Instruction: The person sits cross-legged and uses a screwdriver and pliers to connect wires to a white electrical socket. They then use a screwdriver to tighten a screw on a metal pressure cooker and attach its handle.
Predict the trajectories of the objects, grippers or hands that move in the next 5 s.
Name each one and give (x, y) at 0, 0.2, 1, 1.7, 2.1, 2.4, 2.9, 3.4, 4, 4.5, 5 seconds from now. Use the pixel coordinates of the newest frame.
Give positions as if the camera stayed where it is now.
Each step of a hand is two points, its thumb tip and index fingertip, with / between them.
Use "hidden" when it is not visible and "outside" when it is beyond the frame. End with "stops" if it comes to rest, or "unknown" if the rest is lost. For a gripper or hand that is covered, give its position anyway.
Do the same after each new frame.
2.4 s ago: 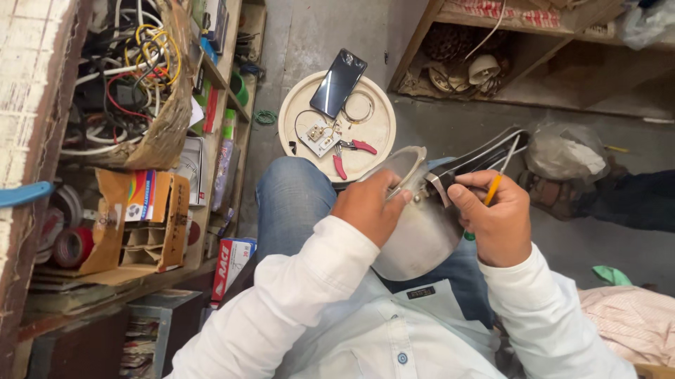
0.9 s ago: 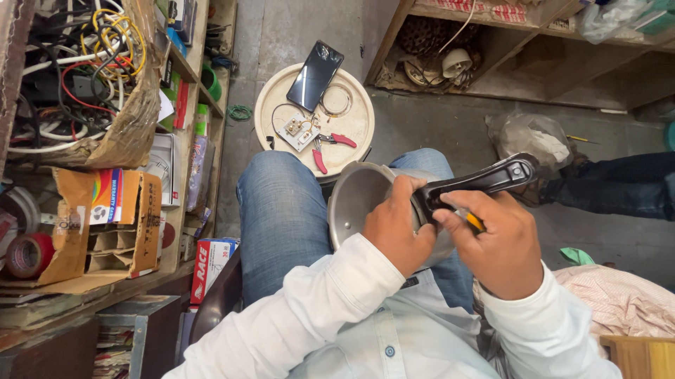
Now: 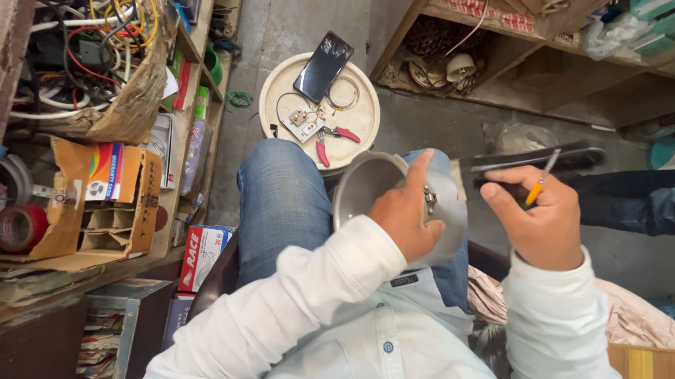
metal pressure cooker pot: (399, 211) (410, 250) (389, 252) (388, 246) (393, 246) (393, 240) (388, 239) (397, 233) (393, 224) (385, 179) (359, 102)
black cooker handle: (533, 165) (498, 159) (477, 206) (460, 194) (448, 187) (445, 170) (446, 163) (470, 172) (460, 168) (477, 171) (489, 162)
yellow and green screwdriver: (535, 193) (519, 182) (476, 237) (464, 222) (475, 227) (461, 213) (444, 202) (493, 193) (482, 194) (502, 192) (509, 185)
left hand: (440, 225)/(424, 147) (425, 243)/(451, 173) (412, 236)/(451, 202) (413, 243)/(413, 198) (413, 222)/(408, 187) (412, 213)/(409, 177) (410, 213)/(409, 175) (391, 225)/(402, 183) (390, 223)/(402, 179) (381, 183)/(390, 134) (372, 146)/(393, 129)
right hand: (488, 189)/(491, 179) (477, 190)/(474, 178) (462, 226)/(449, 216) (437, 216)/(430, 204) (446, 207)/(452, 200) (439, 204)/(443, 188) (429, 201)/(431, 184) (469, 197)/(467, 188) (456, 200)/(453, 190) (477, 191)/(470, 183) (485, 180)/(479, 173)

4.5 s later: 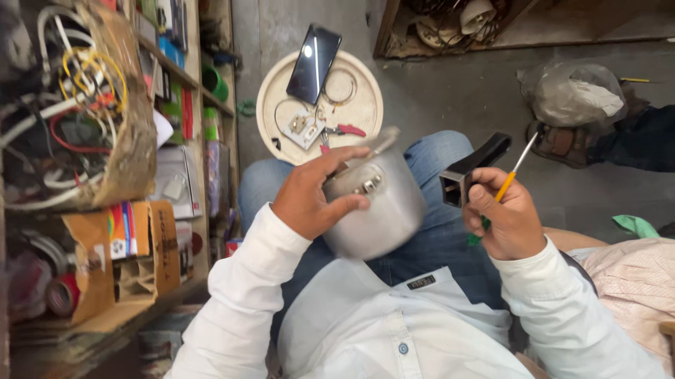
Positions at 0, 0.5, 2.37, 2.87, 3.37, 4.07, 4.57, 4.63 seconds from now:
metal pressure cooker pot: (371, 200) (346, 107) hidden hidden hidden hidden hidden hidden
black cooker handle: (475, 166) (487, 153) (471, 160) (603, 127) outside hidden outside hidden
yellow and green screwdriver: (505, 186) (514, 174) (479, 195) (635, 154) outside hidden hidden hidden
left hand: (366, 207)/(366, 154) (363, 153)/(381, 132) (445, 191)/(456, 167) (586, 37)/(594, 12) outside unknown
right hand: (477, 189)/(470, 180) (485, 174)/(479, 166) (463, 195)/(455, 194) (623, 168)/(616, 169) outside unknown

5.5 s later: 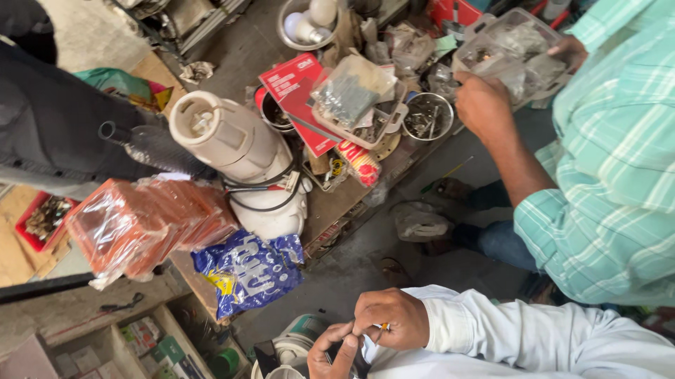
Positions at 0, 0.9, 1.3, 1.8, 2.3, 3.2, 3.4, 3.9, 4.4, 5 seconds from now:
yellow and green screwdriver: (384, 326) (446, 146) (377, 266) (330, 298) (327, 296) (327, 291) (327, 297) (326, 296) (324, 292) (325, 282)
left hand: (353, 340)/(354, 331) (338, 315)/(345, 306) (360, 269)/(361, 265) (307, 299)/(314, 294) (303, 293)/(310, 287) (306, 288)/(313, 281) (307, 291)/(313, 285) (305, 292)/(311, 287) (304, 287)/(311, 281) (305, 282)/(312, 275)
right hand: (364, 334)/(360, 330) (433, 140)/(430, 135) (387, 248)/(377, 232) outside/(438, 2) (433, 19)/(442, 11) (455, 61)/(448, 32) (439, 47)/(445, 29) (441, 1)/outside outside (446, 45)/(446, 45)

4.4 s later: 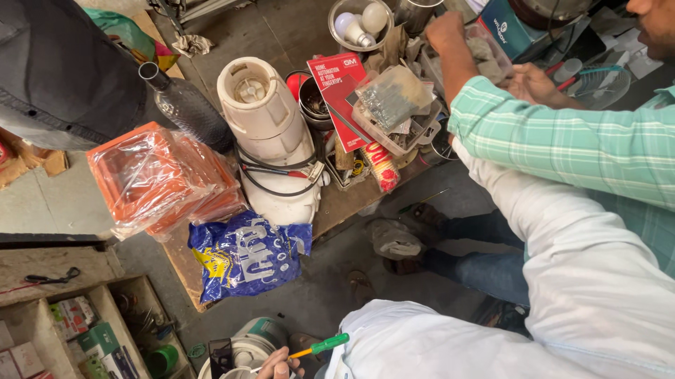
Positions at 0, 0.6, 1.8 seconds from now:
yellow and green screwdriver: (302, 354) (303, 342) outside
left hand: (280, 352)/(286, 341) (281, 345)/(287, 334) outside
right hand: (425, 29)/(428, 26) (427, 97)/(426, 96) (344, 337)/(339, 310)

